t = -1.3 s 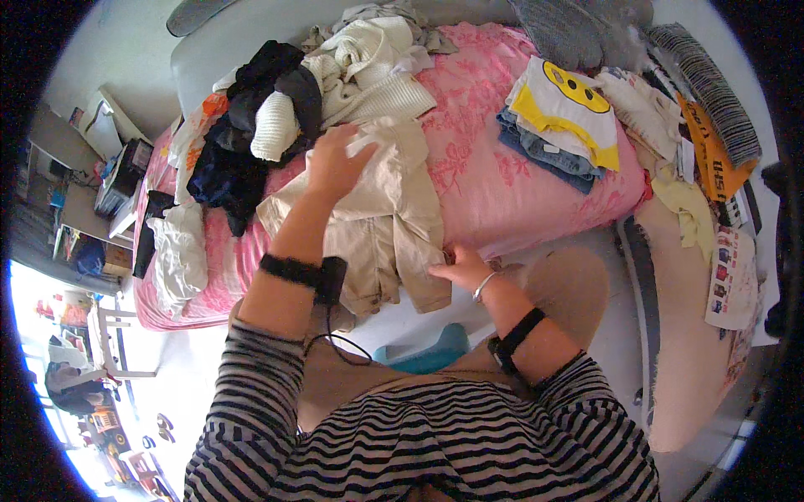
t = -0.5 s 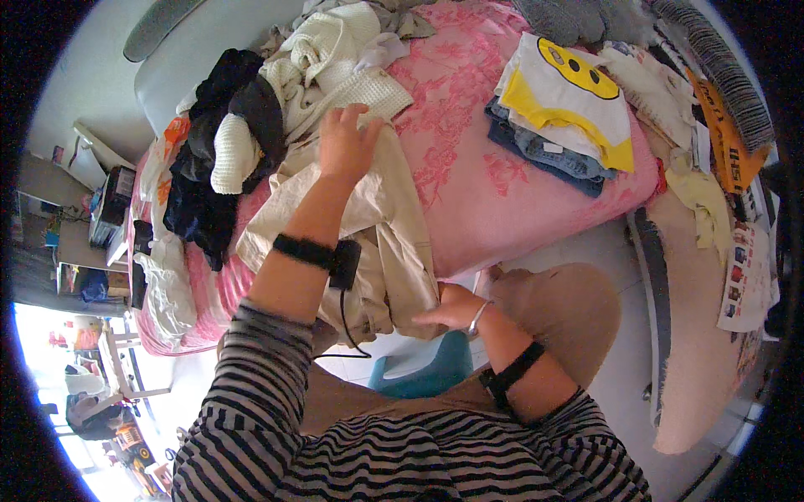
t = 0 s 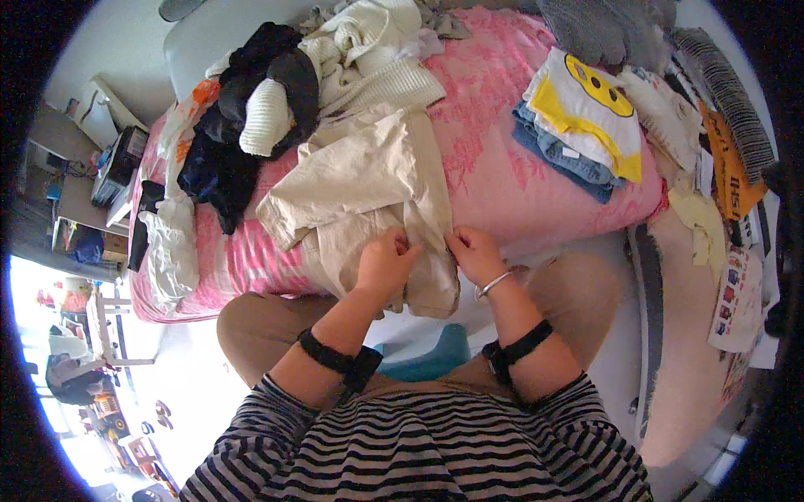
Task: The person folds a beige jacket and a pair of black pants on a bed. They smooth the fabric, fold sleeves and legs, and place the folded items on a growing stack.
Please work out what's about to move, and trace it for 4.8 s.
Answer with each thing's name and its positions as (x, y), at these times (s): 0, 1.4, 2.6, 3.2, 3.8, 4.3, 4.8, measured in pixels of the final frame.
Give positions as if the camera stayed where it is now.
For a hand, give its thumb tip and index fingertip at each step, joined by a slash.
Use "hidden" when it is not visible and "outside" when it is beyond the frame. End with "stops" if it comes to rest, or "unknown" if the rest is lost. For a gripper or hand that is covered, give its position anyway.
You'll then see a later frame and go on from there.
left hand: (414, 249)/(404, 242) (399, 286)/(403, 290) (383, 316)/(389, 302) (407, 266)/(382, 254) (363, 273)/(362, 259) (387, 252)/(372, 251) (351, 249)/(332, 248)
right hand: (445, 235)/(448, 245) (449, 247)/(467, 235) (405, 125)/(403, 133) (400, 140)/(413, 148) (420, 128)/(425, 141) (411, 152)/(418, 157) (447, 201)/(464, 197)

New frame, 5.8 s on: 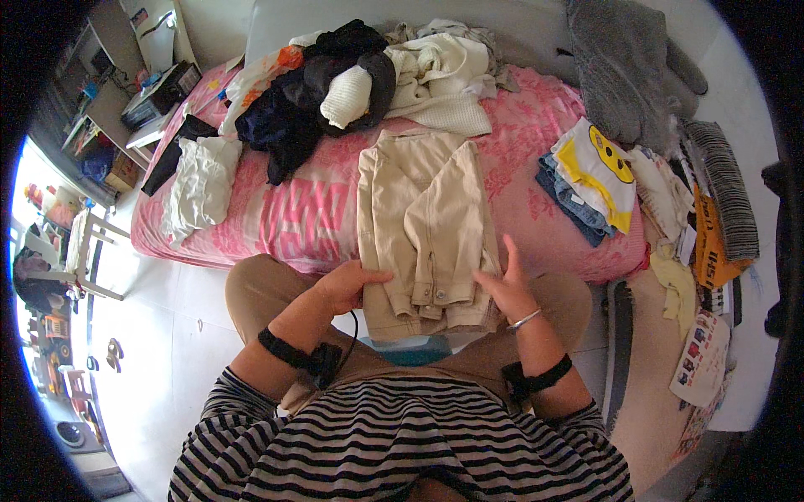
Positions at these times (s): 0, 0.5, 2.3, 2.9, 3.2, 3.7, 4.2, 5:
beige jacket: (425, 236) (423, 233) (419, 184) (420, 178) (424, 159) (420, 192) (418, 196) (420, 186)
left hand: (391, 275)/(395, 268) (385, 270)/(366, 239) (426, 186)/(421, 158) (395, 234)/(400, 187) (361, 188)/(361, 172) (361, 147)/(356, 138) (397, 185)/(393, 161) (409, 203)/(406, 202)
right hand: (479, 266)/(495, 238) (474, 275)/(466, 246) (431, 175)/(433, 153) (467, 225)/(462, 190) (484, 184)/(487, 173) (482, 146)/(495, 137) (447, 188)/(454, 164) (438, 200)/(443, 200)

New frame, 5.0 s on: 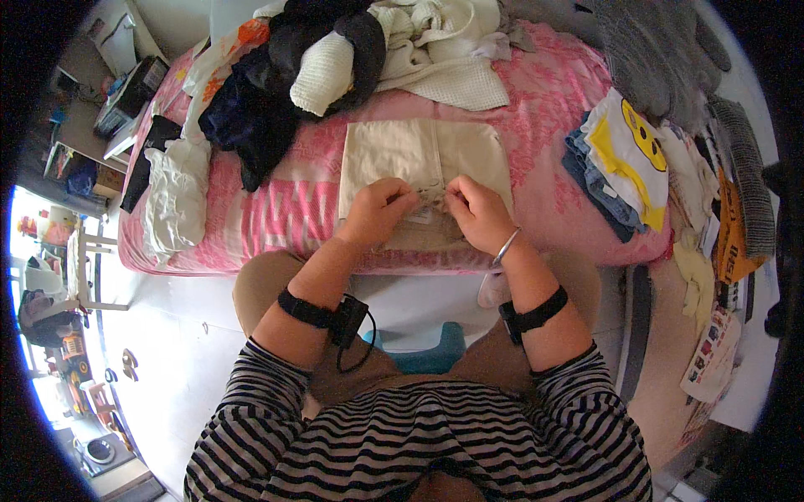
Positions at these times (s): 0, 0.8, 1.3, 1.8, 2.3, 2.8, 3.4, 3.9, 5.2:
beige jacket: (425, 179) (425, 181) (426, 180) (425, 180) (424, 180) (421, 171) (639, 125) (637, 155) (634, 151)
left hand: (412, 202)/(409, 198) (416, 199)/(407, 194) (412, 219)/(417, 193) (403, 212)/(411, 189) (397, 211)/(394, 181) (360, 199)/(351, 187) (561, 92)/(557, 72) (469, 166)/(464, 156) (440, 187)/(433, 154)
right hand: (448, 197)/(453, 196) (452, 197)/(458, 195) (444, 211)/(449, 201) (472, 227)/(467, 211) (479, 213)/(497, 195) (470, 199)/(478, 192) (677, 166)/(675, 155) (659, 190)/(676, 191) (457, 148)/(475, 128)

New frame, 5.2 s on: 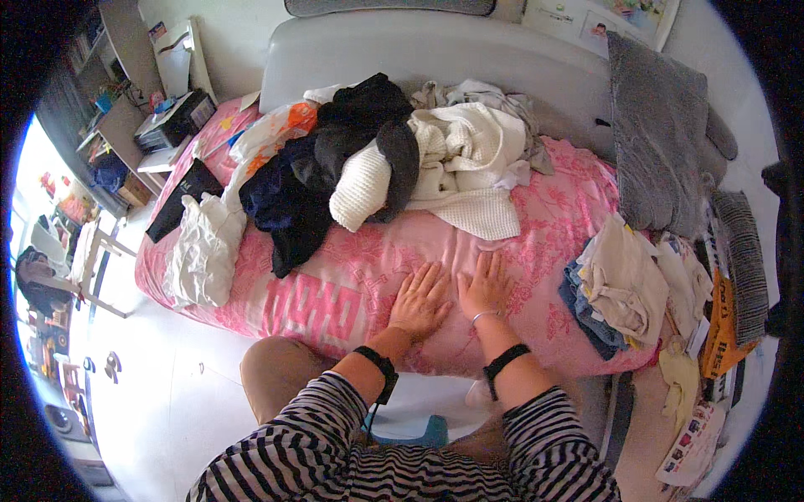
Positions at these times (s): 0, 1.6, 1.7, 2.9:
black pants: (397, 151) (340, 153) (343, 151) (412, 291)
left hand: (447, 304)/(445, 274) (345, 231)/(339, 219) (343, 235)/(338, 223) (385, 259)/(384, 261)
right hand: (467, 269)/(486, 252) (342, 177)/(359, 153) (334, 176)/(358, 154) (462, 369)/(444, 359)

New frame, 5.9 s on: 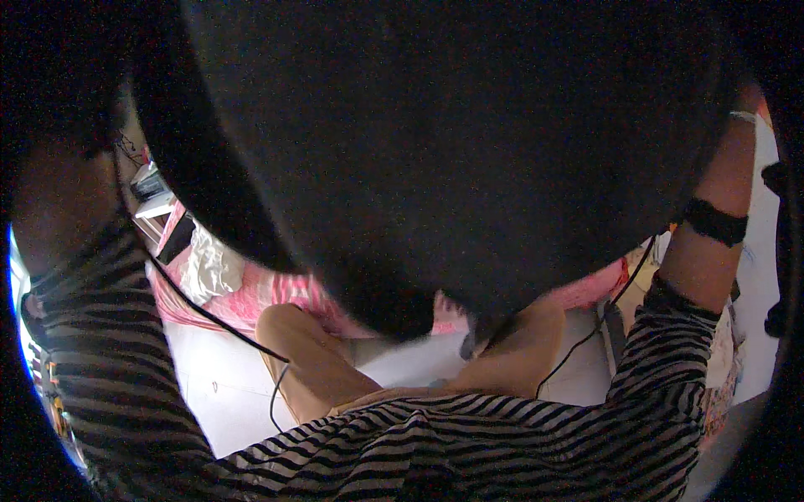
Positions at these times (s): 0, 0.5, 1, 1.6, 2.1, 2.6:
black pants: (440, 157) (433, 117) (415, 93) (443, 168) (444, 172) (408, 189)

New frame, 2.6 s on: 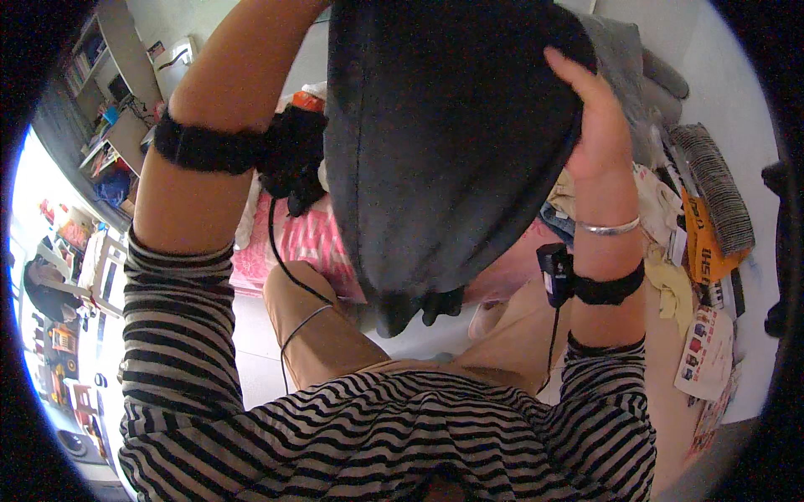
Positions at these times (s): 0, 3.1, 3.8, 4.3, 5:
black pants: (446, 144) (399, 111) (371, 117) (367, 218) (401, 227)
left hand: outside (151, 70)/(157, 64) (202, 147)/(213, 141) (248, 249)/(250, 252) (262, 210)/(262, 205)
right hand: (556, 55)/(534, 42) (644, 138)/(644, 124) (586, 132)/(585, 115) (515, 242)/(509, 229) (554, 222)/(563, 222)

